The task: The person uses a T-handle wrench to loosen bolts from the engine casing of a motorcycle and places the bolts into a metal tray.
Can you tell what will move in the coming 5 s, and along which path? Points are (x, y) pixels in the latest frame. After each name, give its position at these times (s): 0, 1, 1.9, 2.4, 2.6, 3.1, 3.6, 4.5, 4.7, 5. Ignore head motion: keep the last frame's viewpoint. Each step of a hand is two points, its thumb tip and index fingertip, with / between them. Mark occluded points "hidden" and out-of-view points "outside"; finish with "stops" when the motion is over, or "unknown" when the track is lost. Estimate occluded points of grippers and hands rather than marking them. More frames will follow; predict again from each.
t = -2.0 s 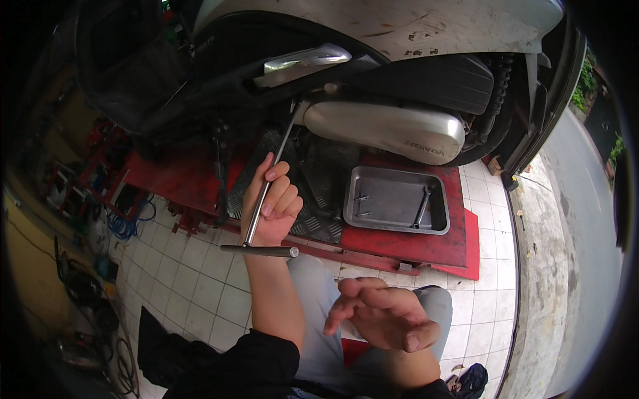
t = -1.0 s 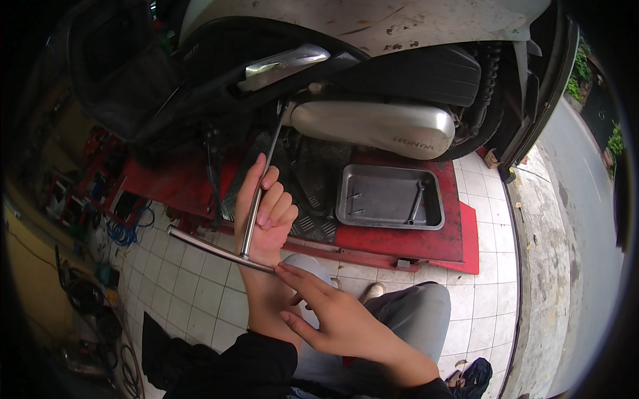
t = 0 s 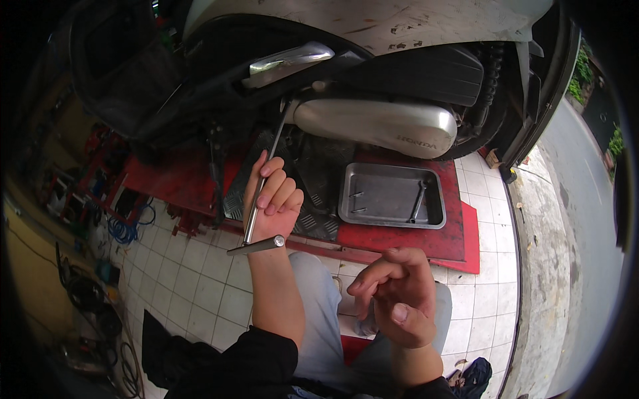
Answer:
steel T-handle wrench: (260, 188) (270, 186) (263, 182) (258, 183) (299, 196) (450, 237) (469, 236) stops
left hand: (259, 153)/(261, 175) (264, 152)/(276, 176) (261, 150)/(268, 172) (259, 153)/(258, 169) (288, 160)/(304, 179) (292, 102)/(281, 106) (296, 91)/(283, 94) (289, 89)/(277, 93) (292, 91)/(281, 97) (285, 89)/(272, 97)
right hand: (393, 314)/(386, 245) (286, 300)/(290, 247) (283, 302)/(287, 247) (323, 313)/(352, 227) (336, 280)/(353, 224) (500, 229)/(483, 246) (496, 220)/(486, 237) (489, 216)/(482, 237) stops

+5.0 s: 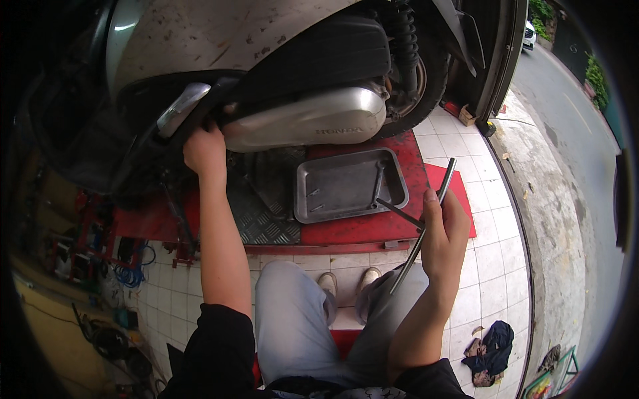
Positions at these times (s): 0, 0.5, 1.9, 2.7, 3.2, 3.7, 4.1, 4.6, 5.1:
right hand: (433, 189)/(430, 213) (430, 191)/(427, 212) (420, 188)/(423, 211) (420, 187)/(424, 214) (418, 188)/(423, 214) (418, 188)/(423, 214) (417, 188)/(423, 213) (420, 189)/(424, 213) (413, 189)/(416, 210)

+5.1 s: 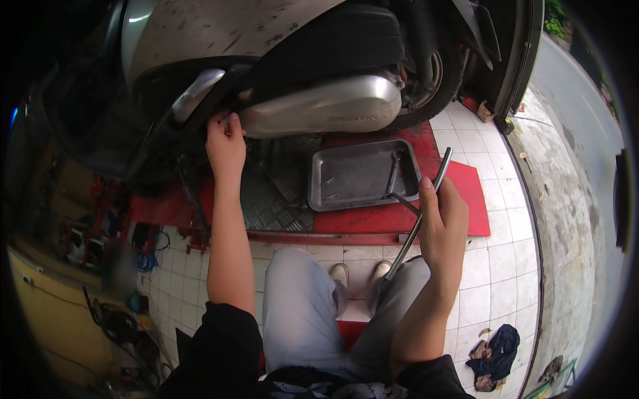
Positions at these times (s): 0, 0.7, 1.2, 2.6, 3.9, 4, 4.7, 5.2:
steel T-handle wrench: (411, 207) (284, 280) (198, 222) (184, 191) (174, 195) (176, 190) (189, 208) (196, 202)
left hand: (234, 116)/(231, 117) (240, 279)/(270, 214) (217, 277)/(229, 228) (188, 233)/(223, 208) (185, 229)/(210, 204) (181, 230)/(208, 203) (194, 236)/(223, 206) (180, 238)/(192, 215)
right hand: (427, 179)/(430, 201) (297, 291)/(305, 287) (210, 236)/(228, 240) (180, 219)/(196, 219) (173, 221)/(188, 220) (171, 215)/(188, 215) (195, 230)/(186, 213) (212, 247)/(203, 233)

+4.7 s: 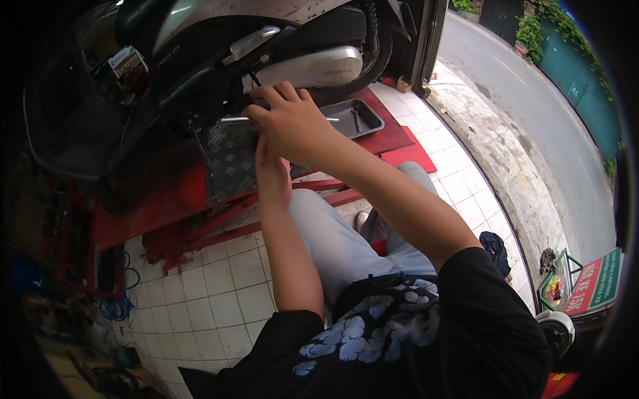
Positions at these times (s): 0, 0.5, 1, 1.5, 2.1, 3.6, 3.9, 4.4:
steel T-handle wrench: (255, 112) (266, 103) (276, 118) (268, 95) (271, 107) (264, 127) (267, 131) (274, 147)
left hand: (265, 130)/(275, 116) (250, 135)/(248, 126) (260, 134)/(273, 143) (243, 122)/(273, 127) (243, 106)/(282, 109) (265, 119)/(267, 139) (265, 129)/(267, 150) (272, 142)/(275, 163)
right hand: (260, 130)/(254, 114) (272, 148)/(260, 139) (274, 149)/(303, 90) (288, 138)/(276, 100) (254, 185)/(243, 137) (590, 255)/(583, 249) unknown

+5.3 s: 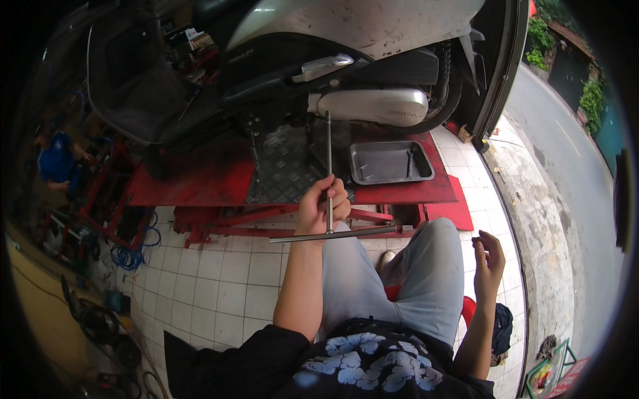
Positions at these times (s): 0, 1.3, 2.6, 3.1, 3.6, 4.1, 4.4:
steel T-handle wrench: (329, 182) (336, 176) (330, 174) (313, 148) (307, 146) stops
left hand: (328, 175)/(326, 197) (335, 173)/(334, 194) (329, 170)/(329, 189) (312, 137)/(312, 157) (303, 134)/(305, 152) stops
right hand: (479, 243)/(479, 233) (460, 237)/(453, 228) (449, 241)/(444, 232) (444, 241)/(439, 232) stops

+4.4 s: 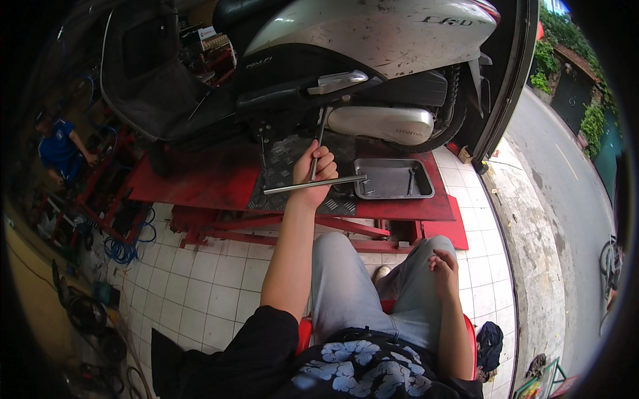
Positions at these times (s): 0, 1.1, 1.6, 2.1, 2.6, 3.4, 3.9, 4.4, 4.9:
steel T-handle wrench: (316, 152) (324, 151) (324, 154) (337, 144) (329, 158) (336, 155) (333, 146) (326, 158) (325, 159)
left hand: (315, 140)/(316, 158) (324, 137)/(328, 154) (324, 137)/(334, 158) (347, 155)/(342, 171) (337, 155)/(334, 178) (339, 148)/(339, 170) (334, 144)/(335, 165) (328, 144)/(332, 164) (329, 141)/(332, 162)
right hand: (438, 259)/(434, 251) (403, 242)/(400, 229) (362, 169)/(356, 180) (334, 164)/(338, 156) (296, 228)/(299, 188) (291, 221)/(302, 179) (310, 198)/(340, 156) (328, 207)/(359, 169) (324, 232)/(346, 194)

